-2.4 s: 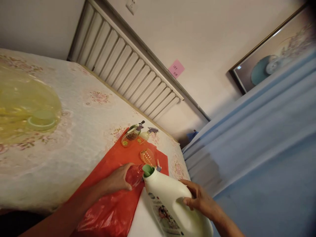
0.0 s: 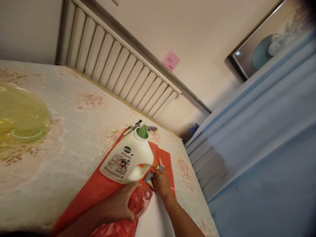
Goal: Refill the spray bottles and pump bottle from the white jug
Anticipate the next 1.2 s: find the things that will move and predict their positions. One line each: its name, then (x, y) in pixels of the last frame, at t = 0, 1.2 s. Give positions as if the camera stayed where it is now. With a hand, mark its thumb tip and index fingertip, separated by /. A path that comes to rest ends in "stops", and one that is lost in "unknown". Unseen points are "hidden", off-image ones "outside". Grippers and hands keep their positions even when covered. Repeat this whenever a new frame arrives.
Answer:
grey spray head with green trigger: (150, 178) (159, 183)
right hand: (154, 179)/(152, 174) (156, 190)/(159, 179)

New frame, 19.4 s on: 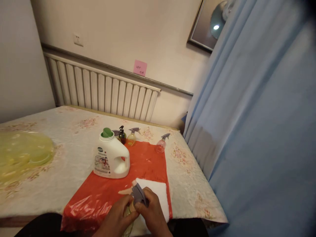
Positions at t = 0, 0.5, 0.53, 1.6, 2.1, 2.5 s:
textured yellow spray bottle: (129, 216) (129, 212) (129, 212) (130, 218) (132, 209) (130, 216)
right hand: (138, 207)/(137, 205) (139, 200)/(140, 200) (139, 201)/(140, 200) (140, 205)/(140, 203) (143, 203)/(144, 201) (141, 205)/(141, 204)

